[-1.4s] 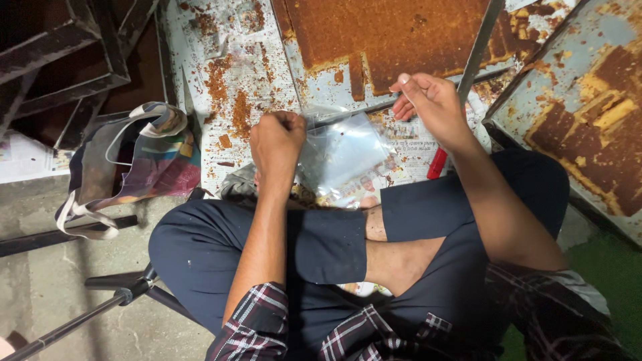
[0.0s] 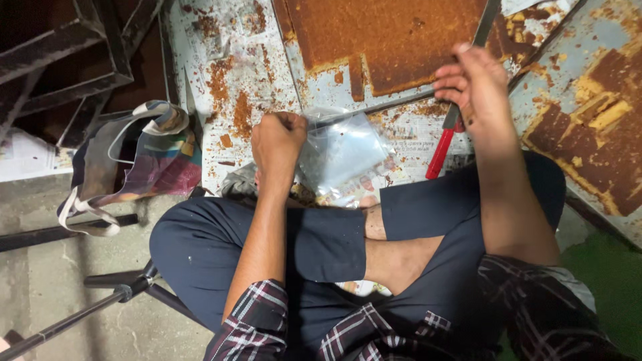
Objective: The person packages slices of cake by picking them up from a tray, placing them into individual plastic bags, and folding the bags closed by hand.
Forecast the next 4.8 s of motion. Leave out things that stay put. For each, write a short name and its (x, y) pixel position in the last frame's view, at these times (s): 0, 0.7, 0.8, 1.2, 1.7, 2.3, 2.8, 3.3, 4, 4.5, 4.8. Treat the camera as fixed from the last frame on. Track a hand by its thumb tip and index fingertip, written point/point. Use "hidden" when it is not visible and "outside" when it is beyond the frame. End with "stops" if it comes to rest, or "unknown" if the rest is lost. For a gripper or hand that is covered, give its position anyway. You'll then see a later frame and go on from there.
long knife with red handle: (467, 76) (463, 90) (472, 91) (492, 99) (480, 116) (379, 142) (373, 146) (366, 148) (397, 130) (284, 138) (284, 138)
cake slice: (356, 77) (356, 77) (356, 77) (356, 77) (356, 77) (356, 77) (346, 84) (336, 84) (336, 84) (336, 84) (329, 69)
cake slice: hidden hidden hidden hidden hidden hidden (363, 83) (354, 85) (353, 71) stops
clear plastic bag: (321, 128) (321, 126) (321, 124) (323, 121) (324, 125) (323, 128) (328, 132) (323, 140) (306, 130) (255, 97) (281, 90)
left hand: (301, 120)/(298, 123) (298, 121)/(296, 123) (298, 120)/(294, 120) (298, 117)/(295, 119) (297, 120)/(294, 120) (296, 124)/(295, 126) (300, 128)/(297, 128) (316, 139)/(312, 121) (281, 115)/(283, 110) (222, 84)/(220, 80) (249, 80)/(246, 79)
right hand: (461, 53)/(456, 57) (449, 102)/(469, 89) (462, 95)/(484, 84) (507, 85)/(501, 84) (474, 114)/(501, 99) (379, 139)/(386, 116) (369, 150)/(377, 125) (364, 155)/(372, 128) (399, 131)/(405, 97) (322, 97)/(328, 75) (323, 89)/(332, 51)

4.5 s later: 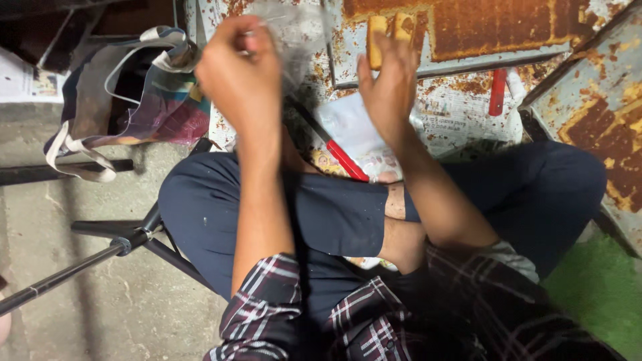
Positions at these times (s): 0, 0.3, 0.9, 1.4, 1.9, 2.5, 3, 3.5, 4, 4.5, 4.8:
cake slice: (377, 40) (371, 28) (396, 56) (403, 71) (397, 73) (379, 93) (335, 61) (347, 59) (353, 77) (371, 79) (395, 82)
clear plastic bag: (291, 48) (320, 45) (323, 61) (334, 64) (344, 64) (372, 91) (305, 61) (327, 63) (346, 90) (364, 86) (383, 78)
left hand: (254, 25)/(252, 19) (285, 25)/(281, 23) (299, 39)/(292, 39) (312, 45)/(303, 42) (324, 43)/(317, 42) (369, 71)/(363, 66) (373, 72)/(369, 55) (280, 19)/(282, 25) (322, 52)/(338, 49) (323, 54)/(338, 54) (337, 60)/(354, 62)
right hand: (355, 61)/(369, 36) (359, 51)/(380, 6) (392, 75)/(443, 1) (399, 89)/(431, 16) (396, 89)/(428, 21) (383, 76)/(389, 71) (372, 92)/(367, 68) (382, 88)/(374, 58) (387, 84)/(377, 75) (394, 74)/(387, 66) (421, 52)/(413, 58)

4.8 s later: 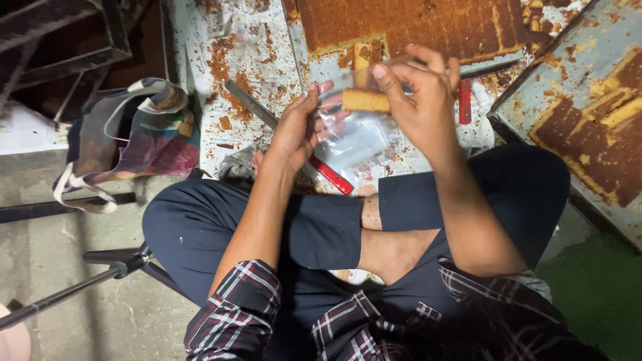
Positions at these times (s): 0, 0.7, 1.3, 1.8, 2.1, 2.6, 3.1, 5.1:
cake slice: (366, 101) (334, 113) (336, 119) (358, 111) (347, 106) (312, 88) (321, 92) hidden
clear plastic bag: (356, 98) (351, 109) (357, 112) (376, 107) (375, 80) (328, 53) (348, 63) hidden
left hand: (314, 88)/(332, 87) (307, 86)/(331, 84) (328, 90)/(341, 87) (347, 107)/(350, 91) (342, 102)/(342, 85) (305, 85)/(300, 74) (319, 88)/(314, 72) (320, 87)/(314, 85)
right hand: (381, 73)/(379, 77) (383, 85)/(384, 119) (372, 111)/(360, 120) (391, 82)/(394, 78) (415, 61)/(419, 56) (419, 50)/(426, 48) (387, 76)/(408, 34) outside

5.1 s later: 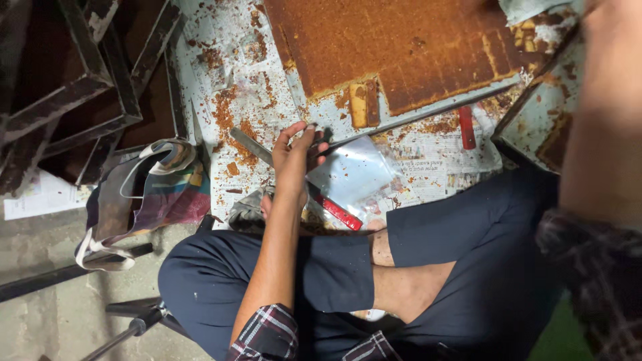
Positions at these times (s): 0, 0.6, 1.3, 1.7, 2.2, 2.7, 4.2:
clear plastic bag: (353, 172) (353, 172) (347, 173) (345, 162) (346, 171) (327, 173) (260, 164)
left hand: (308, 127)/(304, 124) (322, 162)/(313, 152) (348, 173)/(329, 159) (362, 181)/(332, 144) (353, 159)/(339, 141) (299, 159)/(293, 162) (296, 150)/(297, 154)
right hand: outside (367, 166)/(386, 144) (368, 162)/(375, 155) (359, 153)/(355, 159) (354, 173)/(347, 172) (377, 152)/(393, 143) (348, 151)/(350, 150)

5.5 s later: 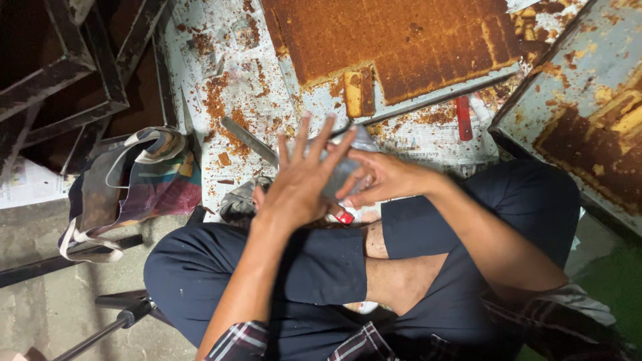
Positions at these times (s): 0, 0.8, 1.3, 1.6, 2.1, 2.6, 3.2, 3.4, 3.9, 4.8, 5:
cake slice: (353, 93) (353, 93) (352, 88) (352, 85) (351, 81) (361, 72) (316, 133) (318, 137) (317, 135) (332, 146) (342, 159)
clear plastic bag: (349, 165) (310, 125) (307, 121) (298, 125) (307, 123) (307, 132) (318, 137) (319, 141) (324, 132) (326, 141) (332, 148)
left hand: (329, 213)/(353, 126) (321, 154)/(285, 100) (324, 154)/(286, 99) (321, 150)/(278, 100) (325, 152)/(276, 105) (329, 156)/(283, 106) (332, 160)/(294, 107) (333, 161)/(297, 108) (322, 133)/(316, 120) (310, 129)/(310, 130) (312, 129)/(313, 131)
right hand: (352, 203)/(333, 142) (343, 115)/(355, 101) (331, 107)/(346, 72) (346, 98)/(351, 64) (351, 98)/(347, 84) (362, 83)/(382, 30) (315, 131)/(311, 112) (318, 143)/(311, 119) (325, 121)/(323, 124) (331, 139)/(328, 128) (331, 134)/(330, 125)

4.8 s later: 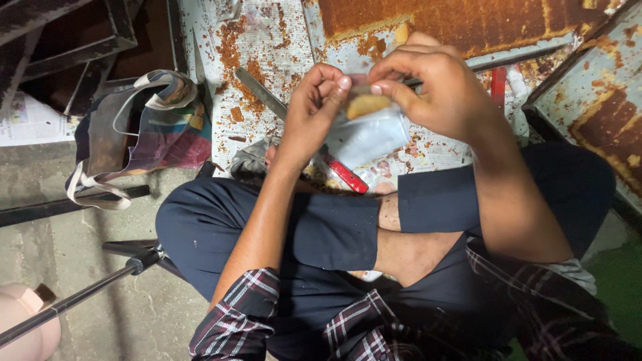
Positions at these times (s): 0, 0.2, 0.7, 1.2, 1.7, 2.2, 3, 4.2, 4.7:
cake slice: (368, 105) (377, 121) hidden hidden hidden hidden hidden hidden hidden
cake slice: (402, 36) (402, 36) (402, 36) (402, 36) (402, 36) (402, 36) (402, 36) (402, 36) (414, 50)
clear plastic bag: hidden hidden (364, 126) (364, 126) (364, 126) (369, 123) (362, 115) (370, 140) (342, 120)
left hand: (347, 84)/(347, 86) (350, 84)/(349, 88) (334, 70)/(324, 62) (341, 89)/(325, 80) (337, 124)/(328, 99) (327, 119)/(316, 94) (327, 109)/(336, 95) (355, 120)/(351, 108) (328, 93)/(326, 90)

